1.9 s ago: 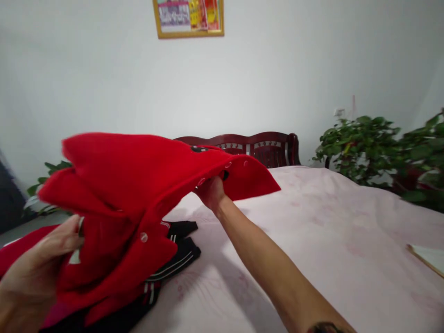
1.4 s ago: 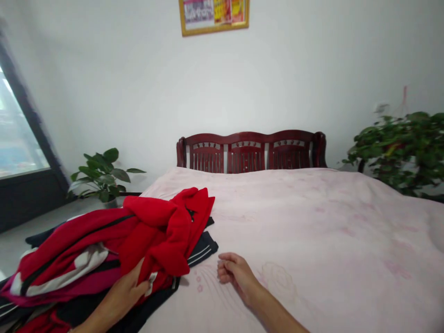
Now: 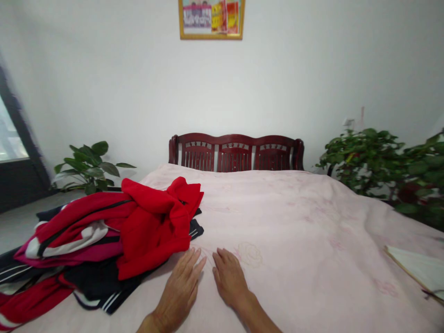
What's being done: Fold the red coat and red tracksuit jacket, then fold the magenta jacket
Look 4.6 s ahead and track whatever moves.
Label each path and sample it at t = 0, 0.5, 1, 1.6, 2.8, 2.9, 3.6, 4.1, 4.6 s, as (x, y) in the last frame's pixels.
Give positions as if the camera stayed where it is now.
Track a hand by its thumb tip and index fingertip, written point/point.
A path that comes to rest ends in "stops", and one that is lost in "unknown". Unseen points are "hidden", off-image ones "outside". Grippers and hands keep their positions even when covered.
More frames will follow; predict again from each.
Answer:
left hand: (193, 278)/(207, 261) (194, 285)/(202, 268) (192, 289)/(200, 271) stops
right hand: (217, 267)/(214, 254) (236, 266)/(238, 250) (285, 263)/(286, 255) (258, 289)/(255, 289) (320, 267)/(325, 258) (318, 267)/(327, 257) (288, 264)/(287, 257) stops

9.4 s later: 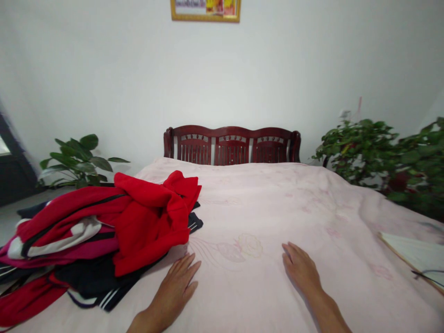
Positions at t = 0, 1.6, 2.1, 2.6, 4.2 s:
red child's coat: (153, 218) (154, 208) (186, 220) (186, 228) (232, 227)
left hand: (191, 281)/(201, 264) (185, 203)/(177, 191) (175, 245)/(192, 232) (122, 238)/(143, 220) unknown
right hand: (287, 253)/(284, 245) (262, 242)/(256, 231) (246, 244)/(233, 229) (234, 237)/(227, 231) (278, 224)/(276, 227)

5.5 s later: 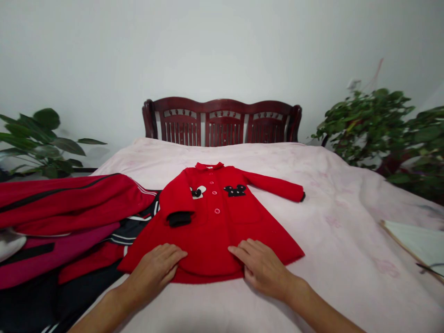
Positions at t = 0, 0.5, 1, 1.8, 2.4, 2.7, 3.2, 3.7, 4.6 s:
left hand: (175, 263)/(188, 256) (190, 270)/(192, 268) (221, 266)/(223, 241) stops
right hand: (250, 266)/(227, 250) (248, 265)/(235, 262) (235, 263)/(229, 260) (245, 242)/(242, 245) (230, 239)/(231, 245) (261, 229)/(259, 231) (276, 233)/(276, 236) (281, 230)/(280, 232) (278, 226)/(277, 227)

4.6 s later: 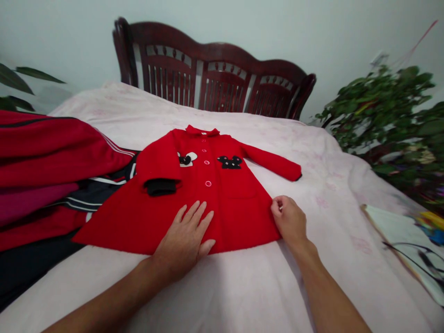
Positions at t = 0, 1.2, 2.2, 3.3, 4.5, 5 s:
left hand: (213, 238)/(213, 213) (215, 248)/(218, 219) stops
right hand: (274, 202)/(272, 203) (243, 234)/(240, 239) (261, 233)/(257, 238) (265, 242)/(260, 245) (269, 227)/(265, 231) (261, 246)/(256, 248)

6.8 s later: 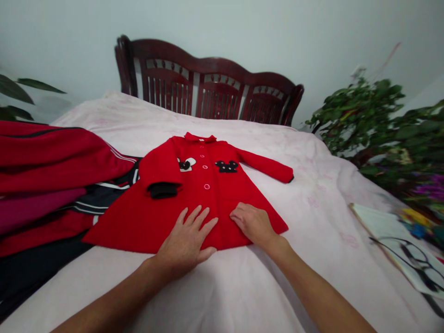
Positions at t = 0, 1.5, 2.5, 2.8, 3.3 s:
left hand: (215, 247)/(217, 219) (181, 206)/(182, 192) (212, 232)/(214, 214) (212, 232)/(215, 214) unknown
right hand: (234, 214)/(233, 217) (219, 197)/(217, 200) (224, 198)/(221, 201) (221, 182)/(219, 185) (227, 182)/(225, 185)

